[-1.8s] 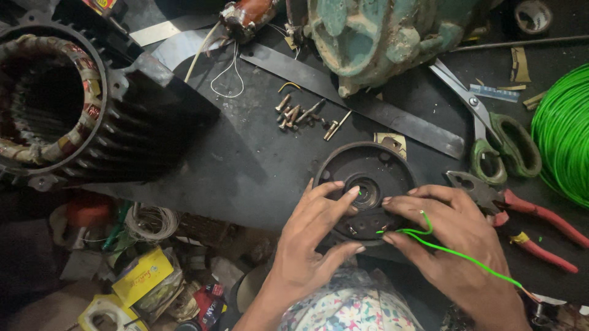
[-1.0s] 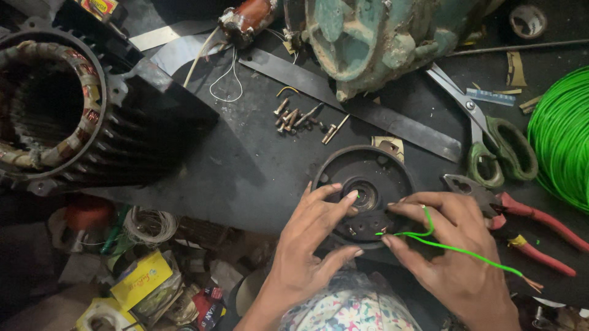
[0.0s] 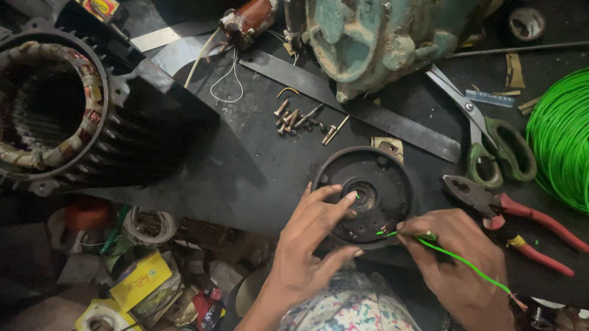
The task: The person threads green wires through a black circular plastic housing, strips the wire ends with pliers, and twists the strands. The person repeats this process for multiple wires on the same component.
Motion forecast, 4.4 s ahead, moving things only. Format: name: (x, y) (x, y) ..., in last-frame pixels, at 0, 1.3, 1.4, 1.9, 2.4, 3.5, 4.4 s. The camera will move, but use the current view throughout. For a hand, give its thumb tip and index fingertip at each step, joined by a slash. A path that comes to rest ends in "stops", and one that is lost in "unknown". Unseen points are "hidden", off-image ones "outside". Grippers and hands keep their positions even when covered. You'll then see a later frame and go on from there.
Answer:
black switch plate with green wires: (368, 227) (374, 221) (370, 223) (369, 226) (371, 224) (369, 213) (367, 217)
left hand: (361, 254)/(353, 193) (359, 243)/(355, 184) (359, 244)/(356, 185) (355, 246)/(366, 184) (360, 248)/(367, 182) (347, 200)/(341, 165) (369, 239)/(346, 187)
right hand: (403, 241)/(408, 226) (412, 231)/(414, 215) (409, 231)/(410, 217) (425, 260)/(397, 241) (410, 243)/(403, 222) (402, 209)/(393, 176) (403, 215)/(398, 197)

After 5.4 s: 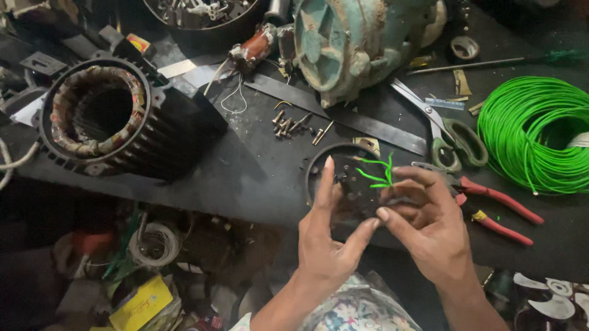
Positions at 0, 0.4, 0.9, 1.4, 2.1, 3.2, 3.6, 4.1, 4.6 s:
black switch plate with green wires: (363, 193) (378, 220) (365, 235) (357, 242) (351, 210) (349, 212) stops
left hand: (372, 221)/(327, 158) (369, 233)/(347, 160) (350, 258)/(361, 182) (346, 268)/(348, 186) (356, 239)/(329, 185) (355, 239)/(322, 183) (356, 236)/(324, 184) stops
right hand: (382, 216)/(395, 176) (398, 233)/(405, 210) (402, 239)/(403, 214) (395, 252)/(382, 223) (376, 215)/(368, 191) (378, 212)/(366, 193) (378, 213)/(365, 193) (374, 215)/(362, 196) (374, 216)/(362, 196)

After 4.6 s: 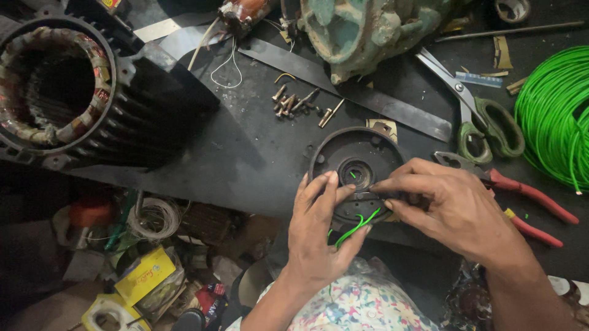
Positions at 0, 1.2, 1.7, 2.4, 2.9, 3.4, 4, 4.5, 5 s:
black switch plate with green wires: (359, 206) (362, 206) (364, 207) (367, 205) (332, 195) (279, 194) (243, 199) (240, 197) (227, 201)
black circular housing cover: (356, 175) (356, 175) (356, 175) (356, 175) (356, 175) (356, 175) (356, 175) (353, 172) (318, 195)
left hand: (363, 226)/(332, 174) (370, 227)/(328, 176) (370, 228)/(327, 176) (368, 225)/(324, 171) (342, 216)/(271, 154) (282, 213)/(200, 159) (247, 218)/(174, 174) (242, 216)/(178, 172) (236, 215)/(168, 175)
right hand: (388, 207)/(375, 184) (402, 194)/(396, 170) (445, 165)/(445, 142) (473, 206)/(498, 166) (454, 204)/(462, 181) (462, 207)/(475, 180) (380, 232)/(384, 211) (370, 225)/(378, 208) (337, 247)/(343, 234)

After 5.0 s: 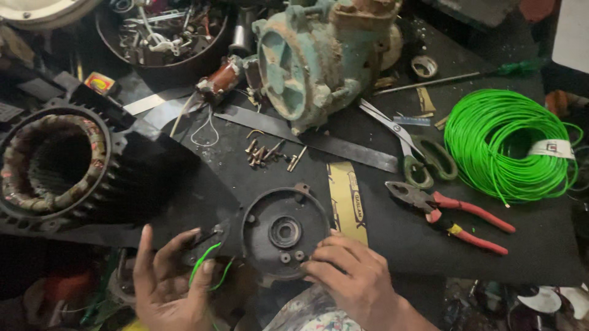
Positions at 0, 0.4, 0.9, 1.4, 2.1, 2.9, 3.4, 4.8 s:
black switch plate with green wires: (202, 247) (214, 240) (226, 245) (251, 244) (311, 243) (319, 236) (315, 238) (313, 242)
black circular housing cover: (286, 233) (313, 217) stops
small metal screw: hidden hidden hidden hidden (357, 185) (339, 230) (328, 231) hidden
left hand: (212, 260)/(148, 230) (223, 259)/(163, 225) (232, 262)/(177, 223) (256, 262)/(211, 218) (321, 256)/(299, 212) (326, 257)/(301, 207) (325, 257)/(297, 206) (324, 256)/(292, 204)
right hand: (307, 278)/(309, 265) (333, 264)/(337, 245) (272, 174)/(270, 161) (266, 167)/(262, 157) (365, 203)/(359, 184) (350, 241)/(344, 228) (341, 243)/(333, 227) (340, 243)/(331, 231)

